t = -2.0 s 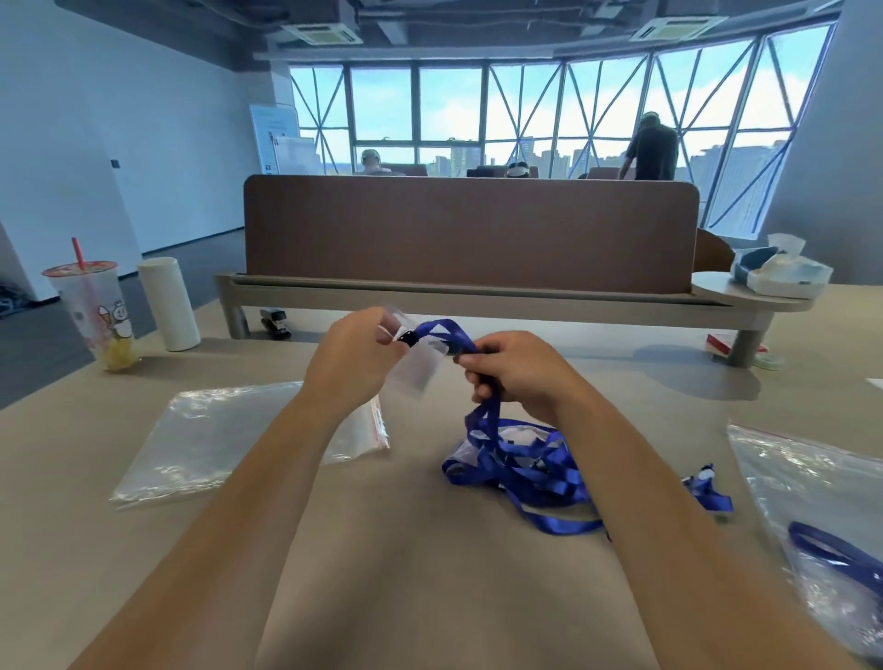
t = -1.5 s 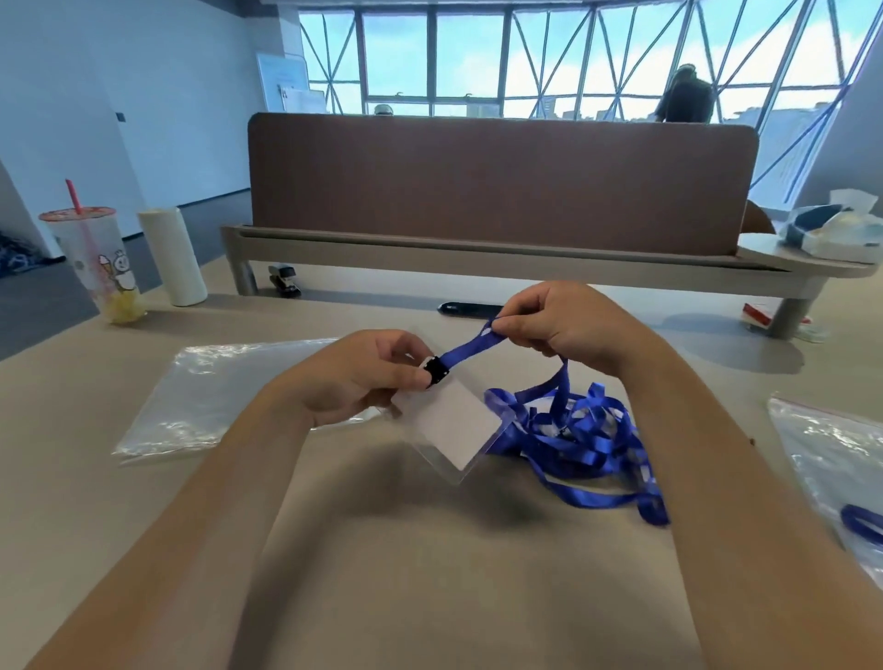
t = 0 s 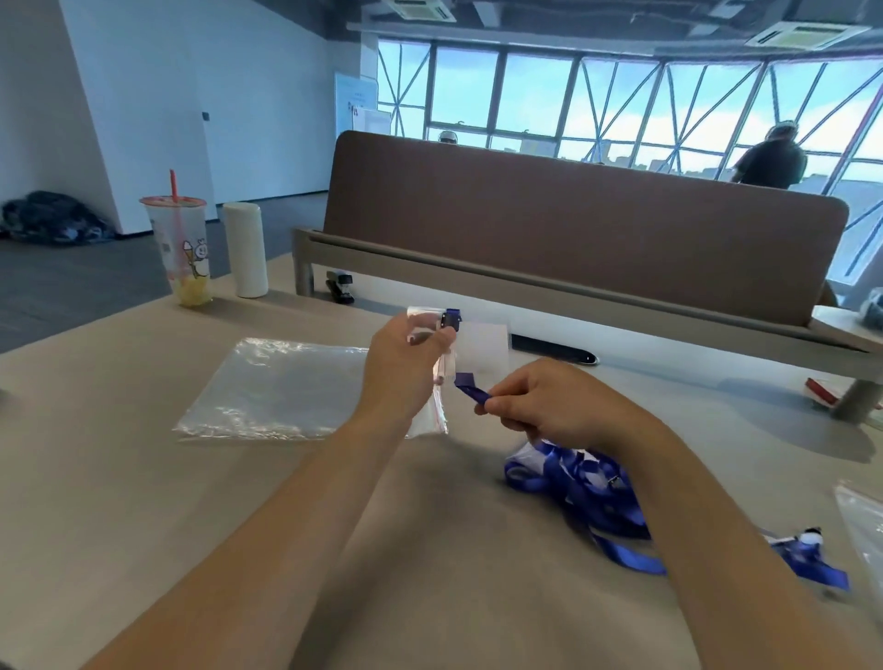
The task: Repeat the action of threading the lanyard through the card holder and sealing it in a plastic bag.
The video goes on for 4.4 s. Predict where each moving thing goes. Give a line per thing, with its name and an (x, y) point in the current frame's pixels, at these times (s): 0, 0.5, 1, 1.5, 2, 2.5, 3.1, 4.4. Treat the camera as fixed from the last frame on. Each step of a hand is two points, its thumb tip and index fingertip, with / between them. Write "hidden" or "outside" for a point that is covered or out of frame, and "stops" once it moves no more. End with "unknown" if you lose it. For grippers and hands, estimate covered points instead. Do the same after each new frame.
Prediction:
clear card holder with blue lanyard: (475, 354) (512, 418) (515, 356) (457, 337) (498, 387) (518, 442) (517, 436) (493, 423)
left hand: (446, 322)/(442, 323) (504, 379)/(502, 376) (476, 337)/(483, 330) (427, 312)/(426, 308) (479, 350)/(477, 343) (504, 401)/(508, 382) (497, 381)/(502, 370) (409, 419)/(421, 407)
right hand: (486, 398)/(479, 418) (552, 358)/(553, 369) (528, 365)/(516, 372) (495, 397)/(482, 409) (531, 366)/(529, 367) (510, 376)/(505, 379) (513, 363)/(517, 363) (495, 374)/(493, 369)

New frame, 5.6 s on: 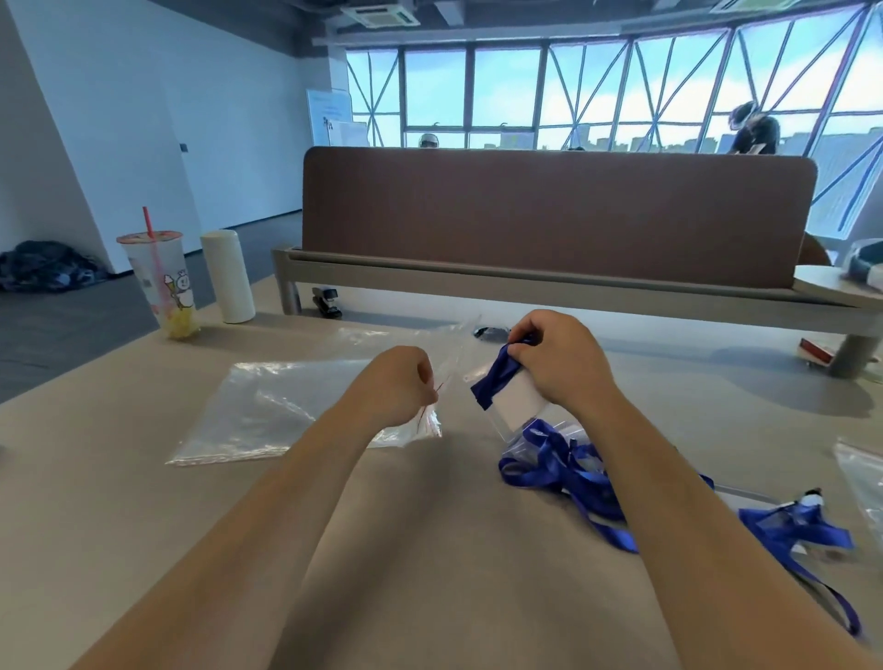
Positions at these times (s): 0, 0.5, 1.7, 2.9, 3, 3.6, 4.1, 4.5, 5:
clear card holder with blue lanyard: (513, 394) (519, 395) (486, 417) (464, 409) (466, 415) (464, 431) (464, 406) (450, 412) (430, 440)
clear zip plastic bag: (393, 370) (370, 394) (384, 399) (374, 396) (374, 397) (379, 403) (377, 402) (380, 394) (374, 419)
left hand: (430, 390)/(428, 386) (449, 413)/(433, 405) (449, 388)/(457, 397) (432, 370)/(439, 383) (434, 373)/(442, 385) (439, 377)/(445, 391) (450, 376)/(453, 390) (438, 359)/(444, 371) (399, 431)/(391, 439)
right hand: (511, 342)/(508, 338) (507, 346)/(503, 338) (478, 368)/(487, 354) (479, 396)/(499, 409) (478, 412)/(498, 420) (488, 436)/(503, 442) (484, 376)/(477, 381) (504, 358)/(500, 363) (482, 376)/(466, 377)

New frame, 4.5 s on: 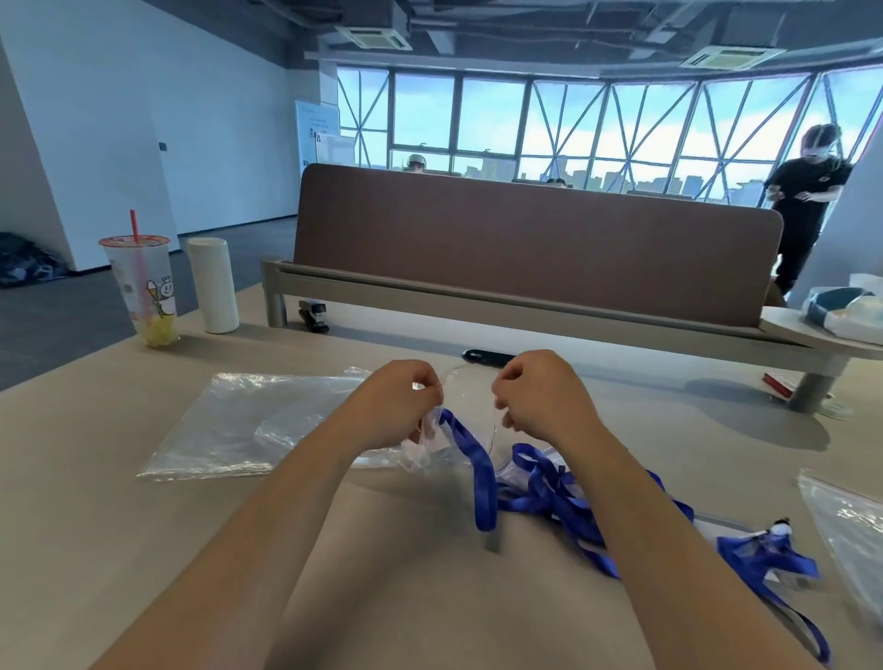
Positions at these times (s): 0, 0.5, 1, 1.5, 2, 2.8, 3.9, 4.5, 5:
clear card holder with blue lanyard: (444, 437) (426, 465) (407, 412) (389, 393) (386, 405) (399, 440) (393, 464) (388, 462) (370, 459)
clear zip plastic bag: (379, 417) (374, 439) (390, 384) (383, 349) (381, 364) (382, 403) (396, 434) (396, 434) (385, 427)
left hand: (436, 383)/(441, 395) (396, 455)/(388, 463) (341, 345)/(365, 336) (361, 240)/(328, 247) (336, 275)/(338, 281) (405, 307)/(405, 314) (414, 356)/(411, 346) (420, 368)/(418, 336) (399, 352)/(396, 357)
right hand: (499, 385)/(495, 389) (479, 402)/(462, 402) (493, 333)/(490, 339) (461, 272)/(477, 259) (486, 301)/(488, 308) (416, 330)/(415, 332) (421, 366)/(417, 371) (452, 375)/(453, 379) (461, 353)/(459, 358)

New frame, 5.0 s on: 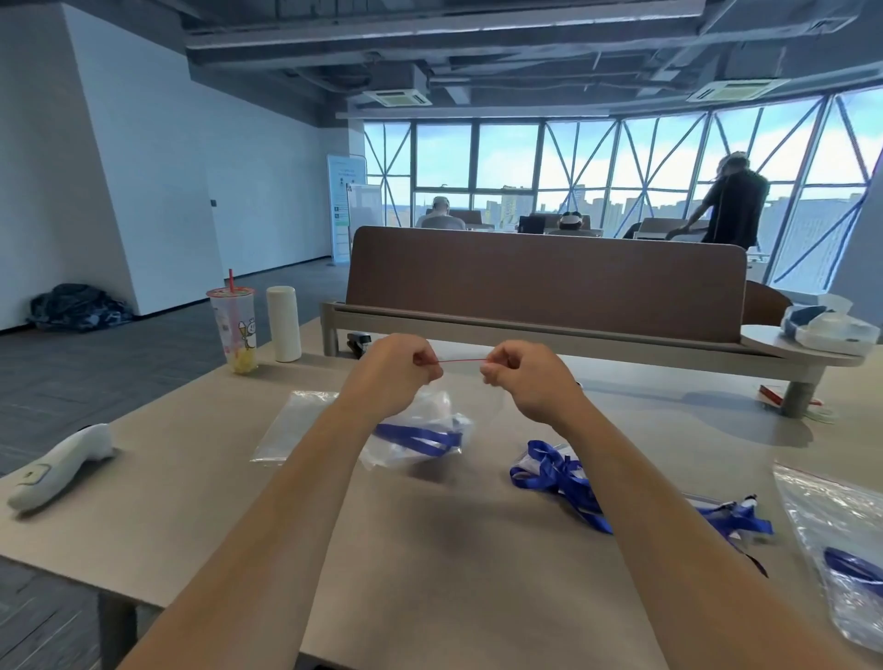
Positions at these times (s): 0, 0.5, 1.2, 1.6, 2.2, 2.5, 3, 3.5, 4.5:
clear card holder with blue lanyard: (421, 438) (427, 421) (434, 405) (482, 358) (781, 495) outside outside outside outside
clear zip plastic bag: (430, 416) (424, 406) (434, 358) (481, 306) (783, 420) outside outside outside outside
left hand: (439, 364)/(436, 368) (387, 358)/(381, 363) (378, 291)/(386, 289) (415, 214)/(421, 212) (663, 240)/(670, 249) (839, 313)/(850, 330) outside (809, 446)/(811, 455) (789, 467)/(794, 470)
right hand: (481, 363)/(480, 367) (505, 342)/(501, 350) (514, 294)/(499, 297) (570, 212)/(561, 216) outside outside outside outside outside

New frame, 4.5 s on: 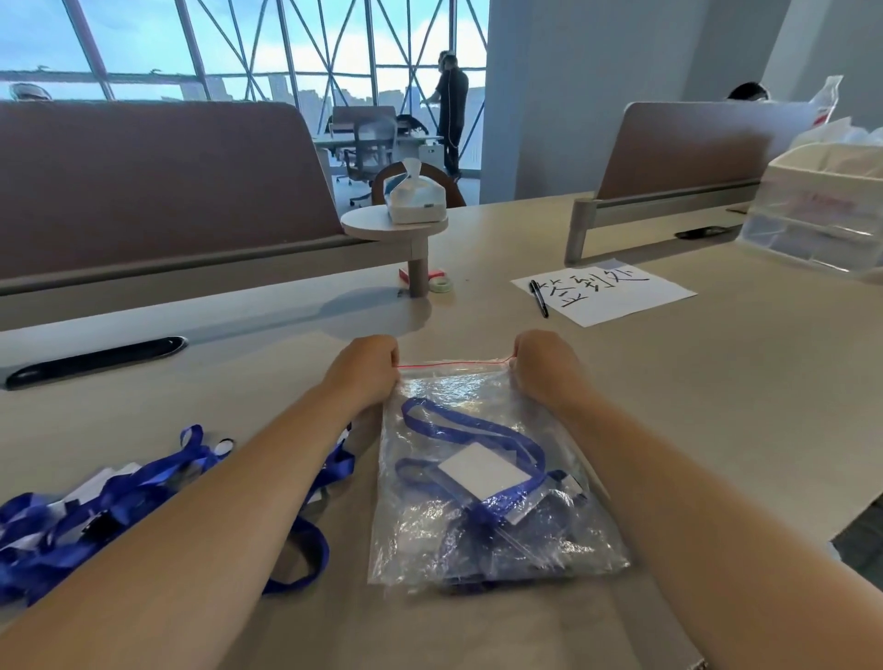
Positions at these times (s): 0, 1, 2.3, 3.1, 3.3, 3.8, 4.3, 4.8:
clear zip plastic bag: (483, 472) (472, 449) stops
clear card holder with blue lanyard: hidden hidden (67, 501) (19, 453) outside outside outside outside
left hand: (390, 365)/(394, 367) (375, 355)/(371, 352) (44, 587)/(39, 540) outside outside outside outside outside
right hand: (518, 366)/(519, 359) (465, 339)/(480, 333) (115, 486)/(103, 463) (68, 374)/(39, 386) (41, 383)/(9, 402) (70, 533)/(72, 520) (98, 528)/(94, 515) outside

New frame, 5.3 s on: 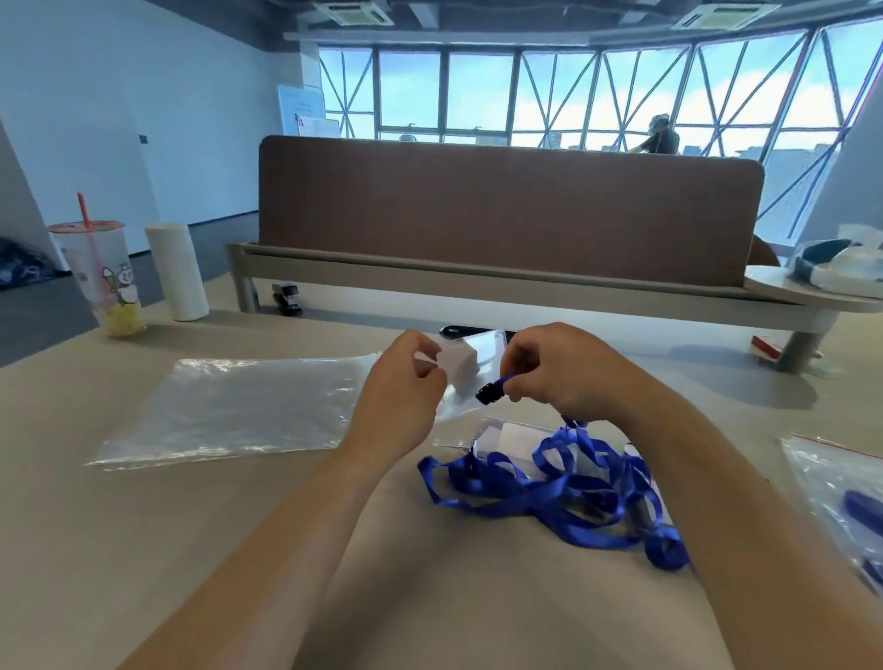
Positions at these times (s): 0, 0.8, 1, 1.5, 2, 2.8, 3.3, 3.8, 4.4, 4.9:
clear card holder with blue lanyard: (468, 370) (495, 413) (507, 413) (513, 426) (504, 396) (453, 355) (510, 429) (493, 357) (448, 345) (464, 363)
left hand: (434, 366)/(441, 354) (456, 375)/(464, 376) (463, 378)/(471, 380) (486, 382)/(480, 382) (459, 368)/(464, 355) (413, 336)/(420, 336) (468, 383)/(477, 375) (443, 343)/(450, 331) (408, 343)/(407, 330) (428, 349)/(432, 347)
right hand: (501, 384)/(499, 377) (496, 380)/(479, 387) (497, 363)/(484, 360) (487, 373)/(481, 370) (505, 365)/(497, 368) (480, 392)/(478, 407) (521, 355)/(517, 349) (503, 364)/(493, 370) (476, 411)/(469, 414) (475, 390)/(463, 388)

